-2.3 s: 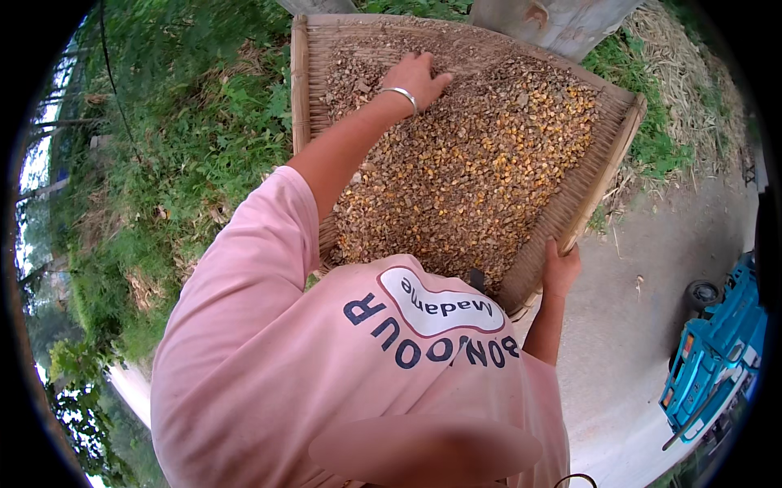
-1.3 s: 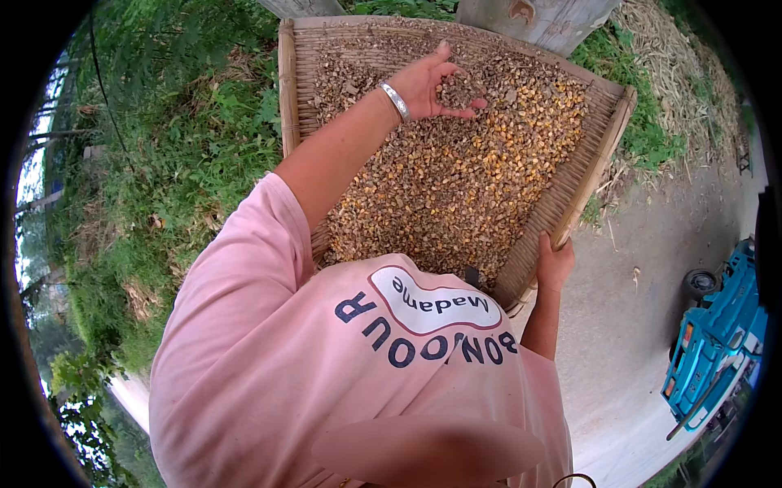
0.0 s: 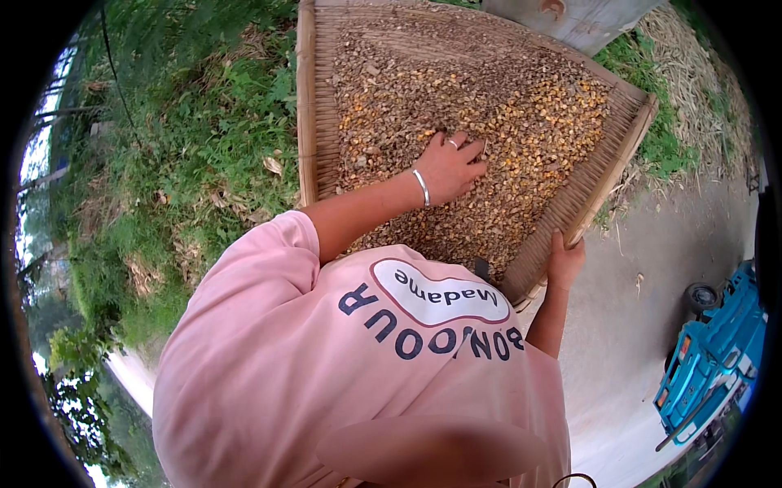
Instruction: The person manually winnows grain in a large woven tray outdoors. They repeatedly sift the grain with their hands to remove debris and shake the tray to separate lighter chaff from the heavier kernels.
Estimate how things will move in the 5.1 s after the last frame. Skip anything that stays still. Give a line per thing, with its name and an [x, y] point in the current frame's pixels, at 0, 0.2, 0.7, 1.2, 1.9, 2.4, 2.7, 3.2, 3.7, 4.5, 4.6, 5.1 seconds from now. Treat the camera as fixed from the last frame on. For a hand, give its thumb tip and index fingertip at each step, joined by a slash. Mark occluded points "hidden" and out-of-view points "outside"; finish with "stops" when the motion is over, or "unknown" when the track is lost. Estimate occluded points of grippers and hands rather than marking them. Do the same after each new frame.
left hand: [469, 184]/[476, 167] [464, 167]/[466, 146] [468, 188]/[463, 167] [431, 170]/[421, 146] [406, 65]/[377, 37] [413, 56]/[411, 52] [407, 11]/[413, 14] [446, 56]/[418, 39] [522, 96]/[532, 70] outside [398, 8]/[378, 2] [464, 80]/[450, 61]

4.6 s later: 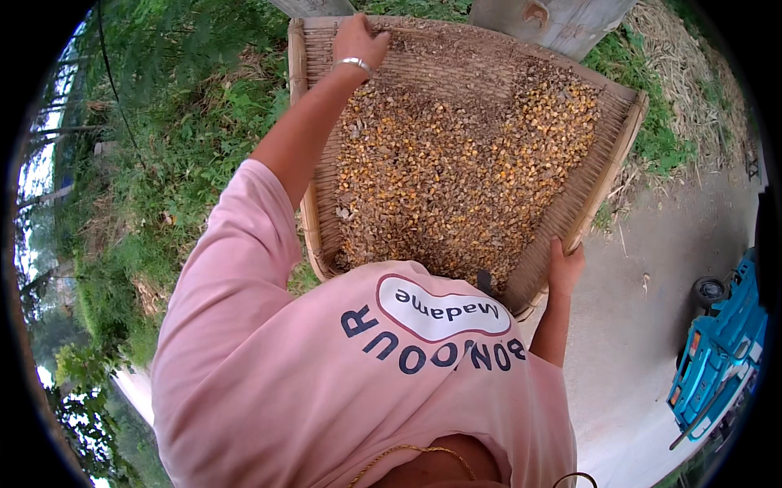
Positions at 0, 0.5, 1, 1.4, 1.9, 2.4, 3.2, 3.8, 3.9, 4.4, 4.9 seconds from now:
large woven winnowing tray of grain: [450, 156] [450, 157] [450, 157] [450, 158] [451, 156] [449, 157] [427, 176] [374, 71] [376, 75] [292, 110] [303, 112]
left hand: [385, 28]/[366, 24] [453, 94]/[439, 77] [492, 129]/[500, 115] [489, 100]/[494, 109] outside/[457, 18] [323, 149]/[303, 150] [332, 202]/[316, 199] [216, 220]/[243, 226] [224, 213]/[249, 232] [131, 266]/[170, 264] [182, 286]/[210, 279]
right hand: [555, 236]/[565, 237] [557, 237]/[567, 239] [556, 237]/[566, 236] [556, 237]/[565, 237] [557, 238]/[567, 238] [560, 228]/[571, 228] [574, 193]/[574, 204] [626, 25]/[605, 40] [600, 16]/[587, 37] [579, 45]/[552, 61] [601, 27]/[572, 51]

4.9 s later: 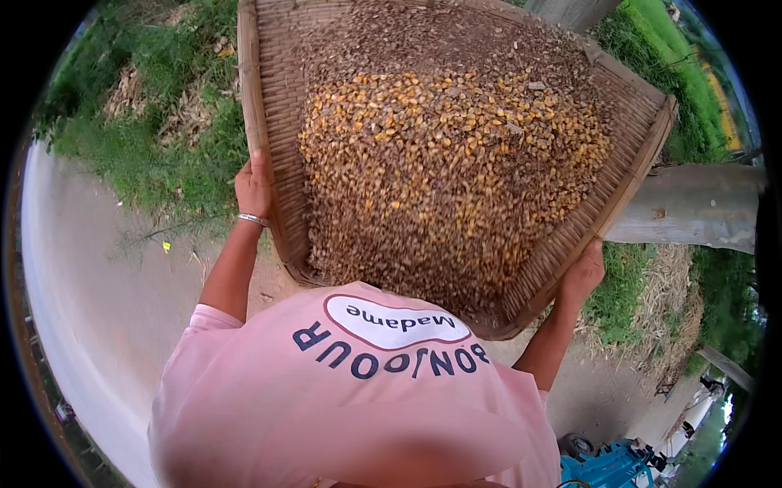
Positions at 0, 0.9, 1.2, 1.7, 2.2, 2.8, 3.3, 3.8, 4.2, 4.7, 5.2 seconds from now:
large woven winnowing tray of grain: [437, 151] [442, 169] [441, 188] [435, 183] [443, 181] [438, 183] [440, 195] [434, 175] [450, 151] [451, 149] [446, 161]
left hand: [263, 150]/[273, 159] [296, 156]/[293, 170] [306, 161]/[300, 176] [302, 157]/[295, 171] [307, 153]/[303, 169] [309, 146]/[299, 160] [317, 151]/[308, 165] [302, 137]/[294, 151] [281, 126]/[284, 135] [262, 111]/[270, 119] [260, 121]/[265, 127]
right hand: [595, 238]/[572, 234] [577, 243]/[562, 246] [562, 231]/[552, 244] [558, 241]/[545, 245] [576, 248]/[562, 252] [556, 246]/[545, 250] [560, 254]/[550, 260] [556, 245]/[546, 246] [597, 238]/[577, 237] [597, 248]/[577, 241] [599, 268]/[582, 259]

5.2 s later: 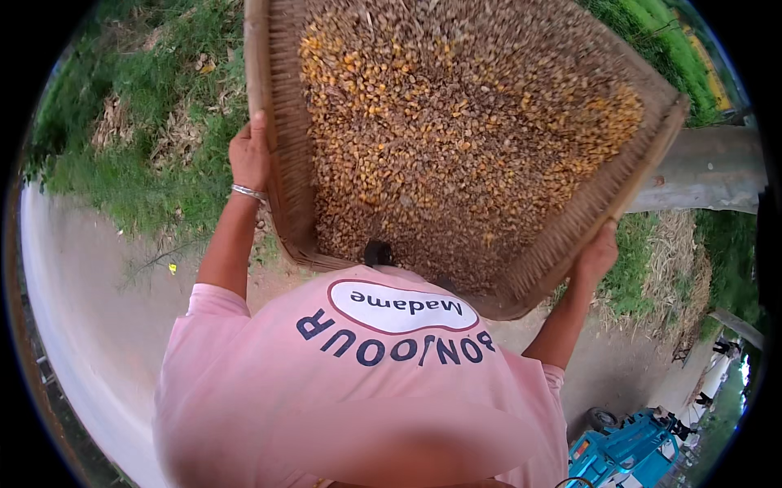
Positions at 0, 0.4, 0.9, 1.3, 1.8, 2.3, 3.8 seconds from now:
large woven winnowing tray of grain: [445, 132] [428, 179] [449, 178] [455, 173] [437, 178] [438, 175] [448, 182]
left hand: [263, 114]/[266, 126] [302, 145]/[295, 159] [347, 118]/[333, 125] [362, 104]/[350, 112] [360, 105]/[347, 113] [356, 105]/[344, 111] [506, 110]/[493, 83]
right hand: [606, 219]/[588, 217] [552, 234]/[540, 240] [545, 260]/[534, 265] [536, 265]/[526, 270] [507, 268]/[510, 278] [502, 276]/[507, 283] [501, 276]/[506, 283]

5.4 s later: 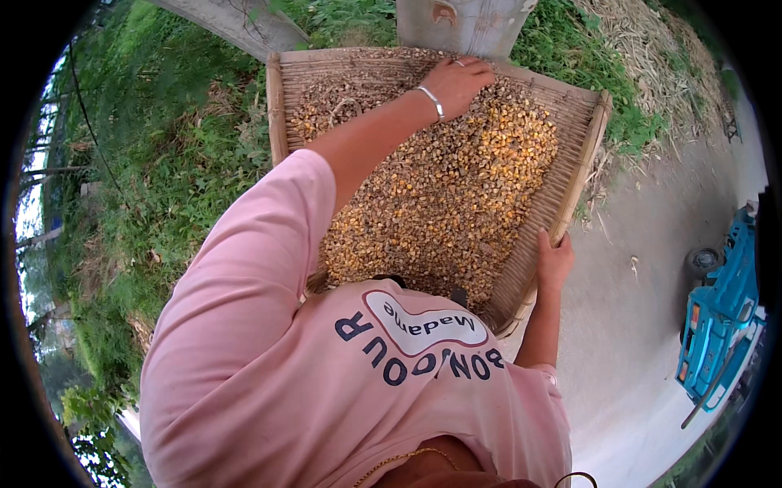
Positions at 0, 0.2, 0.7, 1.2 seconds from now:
left hand: [469, 87]/[484, 78] [486, 97]/[511, 96] [393, 71]/[390, 62] [450, 83]/[425, 66]

